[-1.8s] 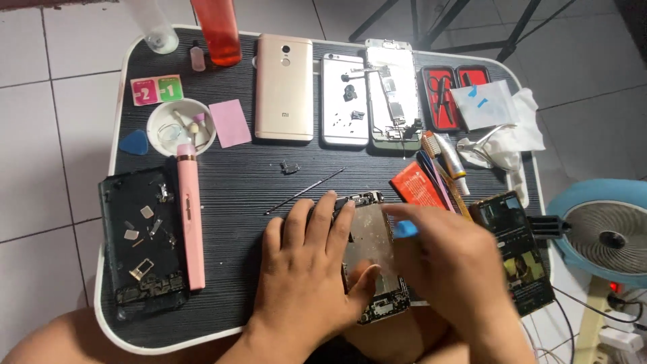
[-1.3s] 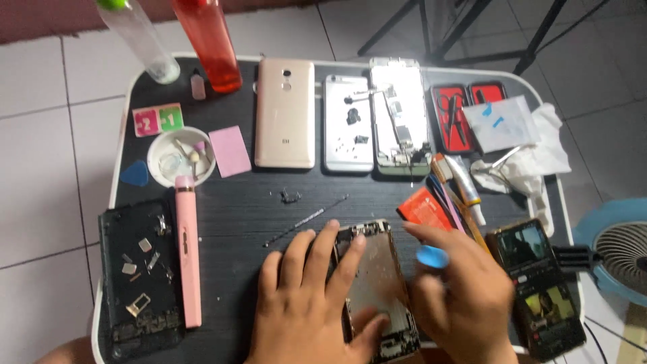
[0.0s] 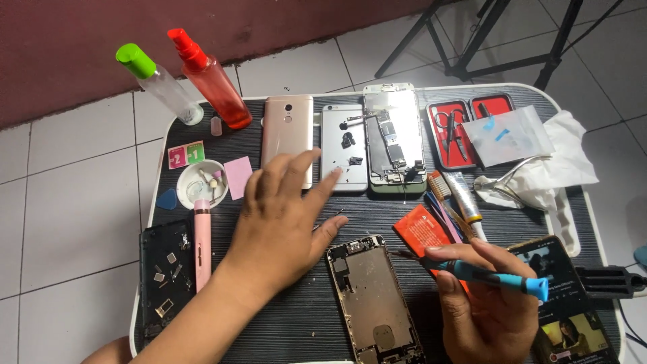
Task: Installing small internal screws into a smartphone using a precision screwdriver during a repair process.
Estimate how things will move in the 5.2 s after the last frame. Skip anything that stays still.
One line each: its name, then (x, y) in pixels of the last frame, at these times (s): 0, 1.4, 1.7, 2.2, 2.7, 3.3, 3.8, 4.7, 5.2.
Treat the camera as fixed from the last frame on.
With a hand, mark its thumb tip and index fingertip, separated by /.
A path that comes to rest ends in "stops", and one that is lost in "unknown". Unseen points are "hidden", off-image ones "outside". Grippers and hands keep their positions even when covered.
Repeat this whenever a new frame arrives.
blue precision screwdriver: (470, 272) (470, 272) (471, 272) (474, 273) (478, 273) (533, 290) (515, 291) (511, 292) (509, 292)
tiny screw: hidden hidden hidden hidden hidden (409, 296) (398, 294) (396, 293) (394, 292)
left hand: (344, 223)/(337, 172) (345, 209)/(333, 174) (332, 184)/(334, 176) (331, 187)/(333, 180) (339, 193)/(336, 183) (406, 294)/(394, 287) (396, 300)/(386, 288) (396, 296)/(383, 288) (389, 296)/(382, 287)
right hand: (445, 275)/(478, 248) (444, 277)/(490, 242) (446, 279)/(490, 242) (447, 279)/(493, 244) (452, 280)/(514, 237) (503, 292)/outside (480, 290)/(624, 280) (480, 291)/(623, 285) (472, 295)/(619, 286)

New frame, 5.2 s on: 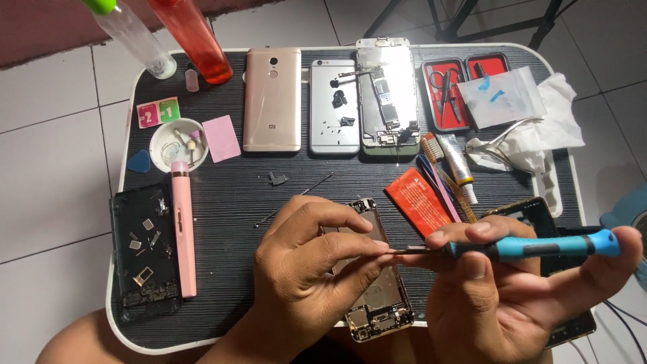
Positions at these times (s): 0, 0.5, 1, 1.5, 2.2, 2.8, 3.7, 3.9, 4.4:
blue precision screwdriver: (506, 248) (499, 227) (382, 191) (366, 196) (349, 197) (355, 196) (341, 195) (337, 201) hidden
left hand: (389, 253)/(382, 245) (379, 260)/(348, 221) (373, 294)/(342, 219) (370, 291)/(338, 220) (366, 289)/(334, 219) (361, 289)/(323, 214) (366, 302)/(322, 215) (372, 304)/(315, 217) (372, 300)/(319, 220)
right hand: (470, 252)/(616, 238) (454, 237)/(603, 218) (373, 201)/(420, 171) (358, 203)/(394, 179) (348, 204)/(374, 182) (342, 210)/(367, 167) (349, 208)/(366, 197) (349, 218)/(360, 196) (330, 209)/(387, 217)

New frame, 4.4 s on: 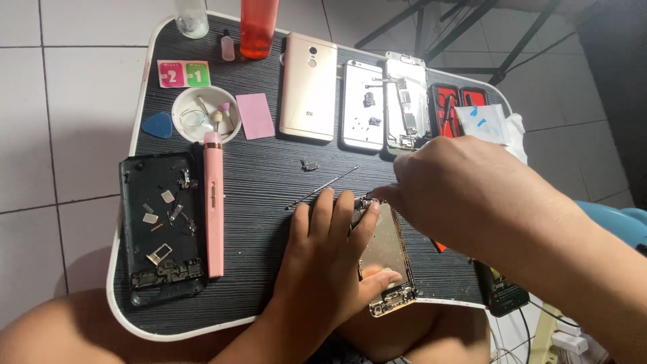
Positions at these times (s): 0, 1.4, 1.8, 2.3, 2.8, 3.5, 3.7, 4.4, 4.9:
blue precision screwdriver: hidden (472, 220) (472, 221) (471, 222) (472, 223) (473, 230) (476, 229) (515, 214) (517, 245)
left hand: (398, 281)/(372, 207) (371, 168)/(377, 135) (372, 173)/(379, 136) (370, 171)/(376, 139) (376, 171)/(371, 135) (373, 171)/(368, 135) (371, 173)/(369, 135) (420, 181)/(414, 170) (442, 234)/(433, 229)
right hand: (383, 198)/(439, 208) (478, 229)/(456, 211) (479, 231)/(455, 212) (477, 232)/(454, 215) (479, 233)/(454, 216) (479, 232)/(461, 215) (486, 230)/(466, 218) (489, 216)/(572, 204) (483, 234)/(593, 248)

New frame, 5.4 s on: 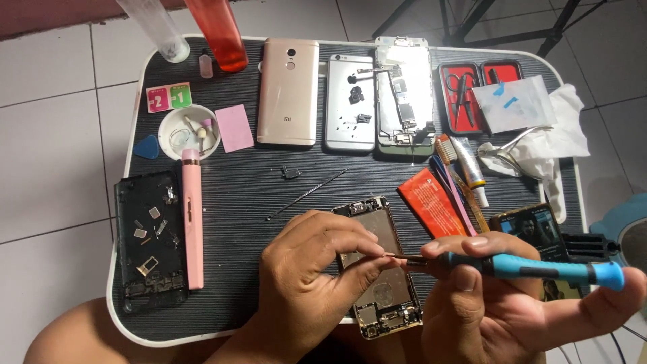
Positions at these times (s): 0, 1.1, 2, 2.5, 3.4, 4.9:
blue precision screwdriver: (508, 266) (511, 267) (501, 261) (441, 200) (394, 190) (427, 191)
tiny screw: (388, 255) (391, 261) (391, 259) hidden hidden (348, 220)
left hand: (397, 260)/(380, 253) (397, 266)/(385, 255) (397, 263)/(385, 253) (385, 282)/(356, 228) (388, 288)/(358, 217) (349, 224)/(345, 213)
right hand: (470, 252)/(618, 277) (470, 256)/(619, 274) (464, 257)/(606, 266) (418, 210)/(494, 194) (384, 197)/(423, 182) (414, 198)/(487, 165)

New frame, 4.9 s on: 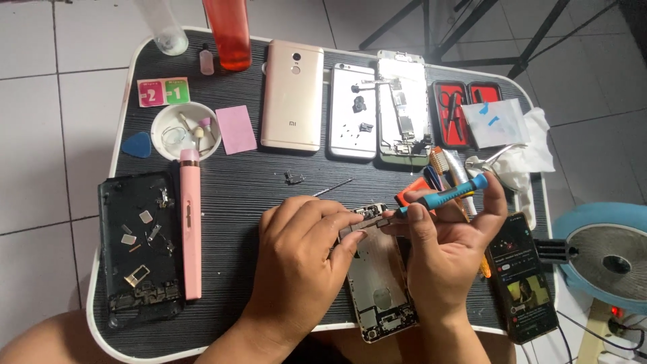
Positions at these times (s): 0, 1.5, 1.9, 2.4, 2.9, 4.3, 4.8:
blue precision screwdriver: (431, 201) (461, 226) (470, 227) (467, 231) (466, 232) (420, 202) (413, 201)
tiny screw: (358, 229) (389, 230) (391, 233) (390, 237) (392, 237) hidden hidden
left hand: (361, 233)/(359, 222) (388, 232)/(379, 235) (388, 238)/(380, 237) (385, 237)/(380, 237) (390, 238)/(381, 239) (386, 276)/(361, 215) (383, 276)/(361, 213)
right hand: (420, 208)/(485, 179) (440, 232)/(524, 217) (445, 230)/(525, 225) (439, 234)/(525, 227) (439, 234)/(526, 227) (401, 205)/(459, 203) (396, 207)/(450, 206)

